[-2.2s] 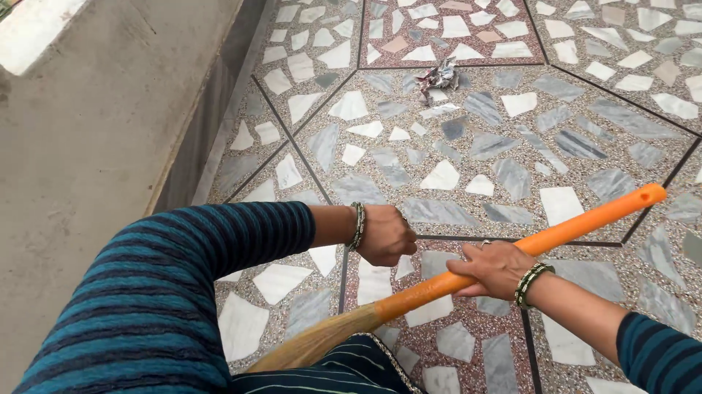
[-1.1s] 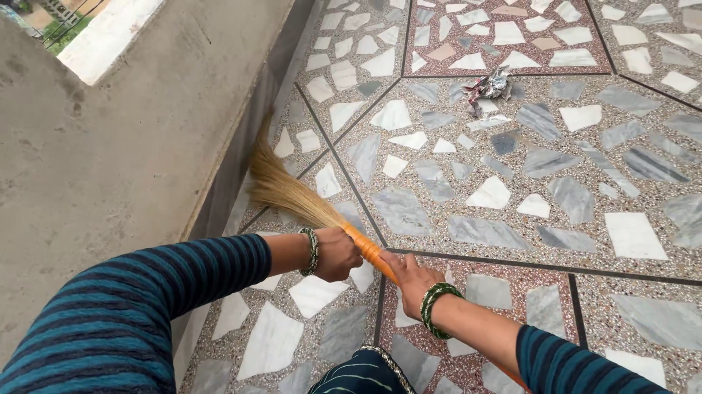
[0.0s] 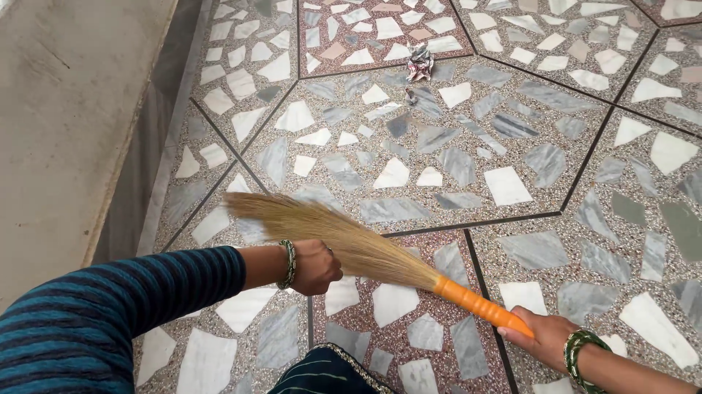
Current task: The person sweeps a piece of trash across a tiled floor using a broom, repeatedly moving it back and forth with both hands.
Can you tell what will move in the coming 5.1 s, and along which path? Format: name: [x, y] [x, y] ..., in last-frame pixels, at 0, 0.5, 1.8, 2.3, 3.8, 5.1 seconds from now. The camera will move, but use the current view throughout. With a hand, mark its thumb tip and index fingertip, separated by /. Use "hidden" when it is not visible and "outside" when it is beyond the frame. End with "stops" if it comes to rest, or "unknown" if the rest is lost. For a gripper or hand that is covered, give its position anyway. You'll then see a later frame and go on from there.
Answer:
grass broom with orange handle: [463, 297] [507, 170] [453, 272] [370, 175] [454, 153] [434, 236]
left hand: [323, 282]/[323, 277] [355, 262]/[351, 258] [356, 232]/[356, 227] [343, 220]/[342, 216] [346, 208]/[341, 207] [356, 239]/[364, 235]
right hand: [503, 328]/[509, 317] [519, 191]/[539, 212] [496, 283]/[504, 265] [392, 190]/[411, 178] [463, 183]/[480, 184] [470, 266]/[484, 259]

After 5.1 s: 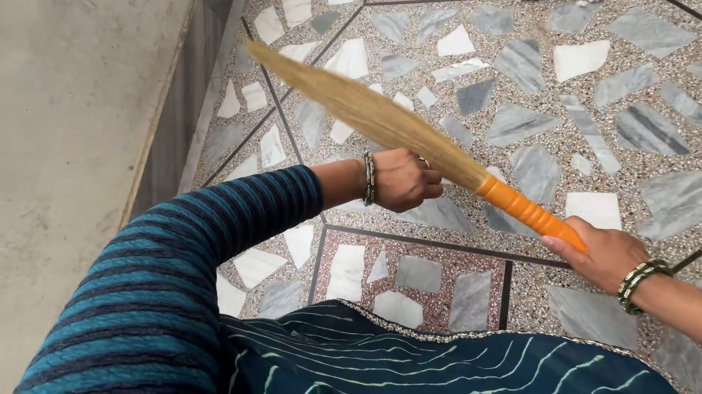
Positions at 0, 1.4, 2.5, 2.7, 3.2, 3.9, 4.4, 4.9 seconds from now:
grass broom with orange handle: [507, 199] [422, 201] [425, 202] [479, 166] [468, 240] [397, 139] [350, 207] [453, 132]
left hand: [419, 194]/[428, 191] [330, 208]/[320, 199] [384, 186]/[378, 185] [381, 186]/[376, 181] [388, 188]/[382, 180] [344, 202]/[341, 199] [318, 212]/[314, 205] [335, 206]/[325, 201]
right hand: [548, 241]/[565, 234] [446, 227]/[469, 214] [454, 227]/[476, 211] [505, 199]/[525, 198] [522, 253]/[530, 230] [418, 161]/[444, 153] [371, 237]/[381, 212] [465, 172]/[491, 169]

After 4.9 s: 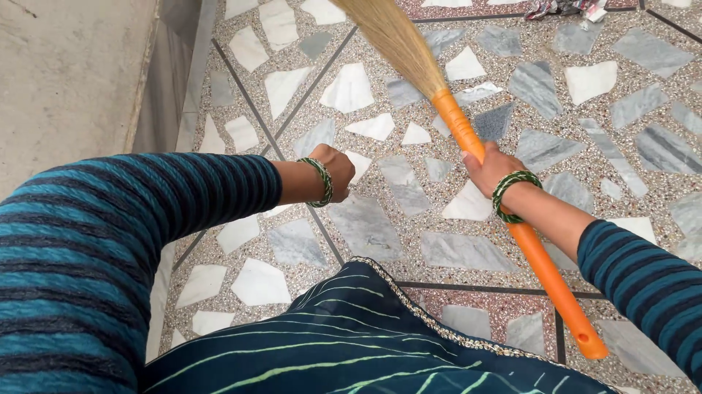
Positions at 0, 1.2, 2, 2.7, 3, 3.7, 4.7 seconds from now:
grass broom with orange handle: [454, 118] [627, 180] [566, 233] [643, 358] [571, 217] outside outside
left hand: [339, 187]/[329, 182] [457, 165]/[450, 156] [594, 218]/[584, 204] [597, 169]/[593, 151] [584, 175]/[595, 154] [614, 196]/[625, 177] [615, 188]/[626, 168]
right hand: [465, 157]/[487, 155] [646, 227]/[660, 245] [565, 262]/[579, 271] [592, 386]/outside [528, 250]/[543, 269] [665, 390]/outside [655, 352]/[661, 377]

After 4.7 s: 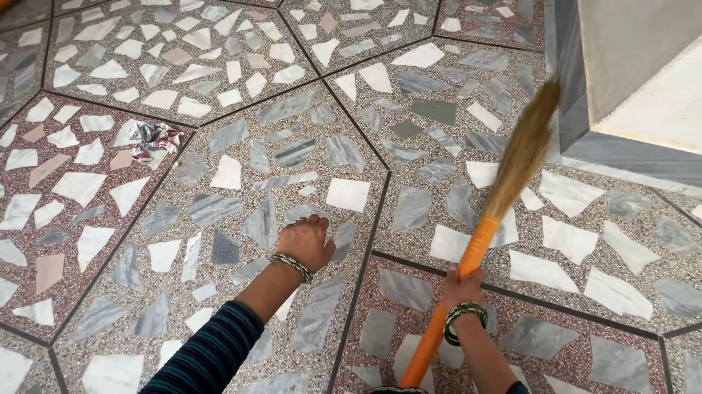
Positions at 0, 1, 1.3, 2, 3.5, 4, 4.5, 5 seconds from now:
grass broom with orange handle: [480, 238] [278, 201] [402, 250] [296, 217] [391, 185] [278, 205] [458, 216] [336, 198]
left hand: [330, 244]/[320, 230] [270, 247]/[265, 236] [275, 243]/[267, 232] [268, 233]/[256, 233] [284, 212]/[273, 208] [273, 209]/[259, 202] [286, 191]/[277, 182] [273, 209]/[260, 202]
right hand: [452, 268]/[469, 271] [288, 235]/[299, 234] [405, 301]/[419, 294] [311, 261]/[323, 259] [381, 218]/[396, 217] [284, 244]/[301, 240] [428, 237]/[437, 246] [334, 229]/[347, 233]

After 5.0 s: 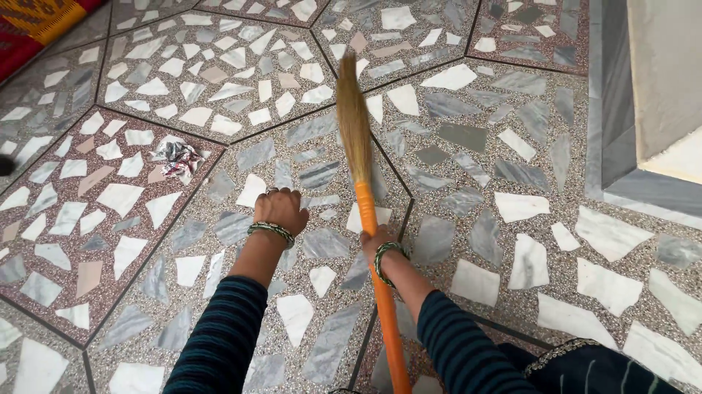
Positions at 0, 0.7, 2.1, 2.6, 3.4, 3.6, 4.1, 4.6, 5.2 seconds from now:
grass broom with orange handle: [365, 201] [479, 195] [485, 199] [410, 171] [473, 227] [507, 265] [341, 289] [465, 207] [340, 241]
left hand: [304, 212]/[292, 204] [305, 211]/[290, 203] [350, 217]/[341, 206] [352, 216]/[345, 207] [363, 219]/[360, 209] [358, 205]/[354, 199] [286, 210]/[280, 204] [288, 213]/[282, 204] [304, 212]/[299, 205]
right hand: [363, 233]/[376, 237] [463, 229]/[467, 242] [459, 214]/[456, 226] [405, 198]/[412, 207] [503, 273]/[508, 275] [531, 318]/[546, 312] [383, 322]/[393, 309] [470, 248]/[485, 246] [376, 273]/[390, 269]

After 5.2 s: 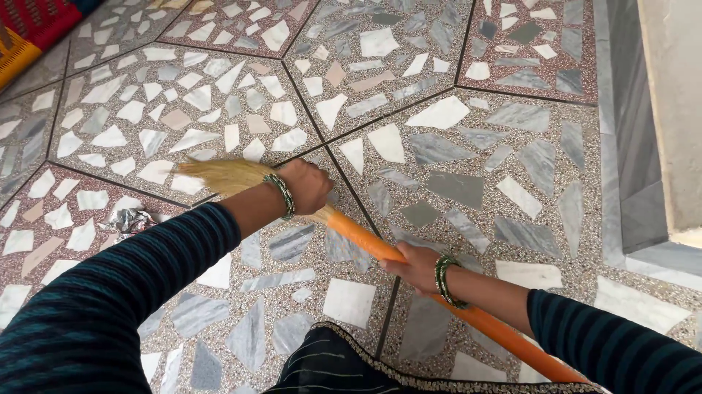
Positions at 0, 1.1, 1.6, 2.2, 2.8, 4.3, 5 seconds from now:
grass broom with orange handle: [351, 230] [418, 185] [311, 209] [479, 173] [362, 176] [362, 158] [425, 161]
left hand: [319, 198]/[315, 192] [306, 202]/[305, 195] [295, 189]/[293, 183] [327, 168]/[324, 158] [274, 206]/[272, 200] [287, 196]/[286, 191] [286, 204]/[289, 195]
right hand: [382, 264]/[398, 263] [423, 216]/[438, 217] [335, 234]/[349, 230] [471, 193]/[469, 217] [365, 211]/[378, 210] [350, 192]/[358, 202] [402, 200]/[408, 209]

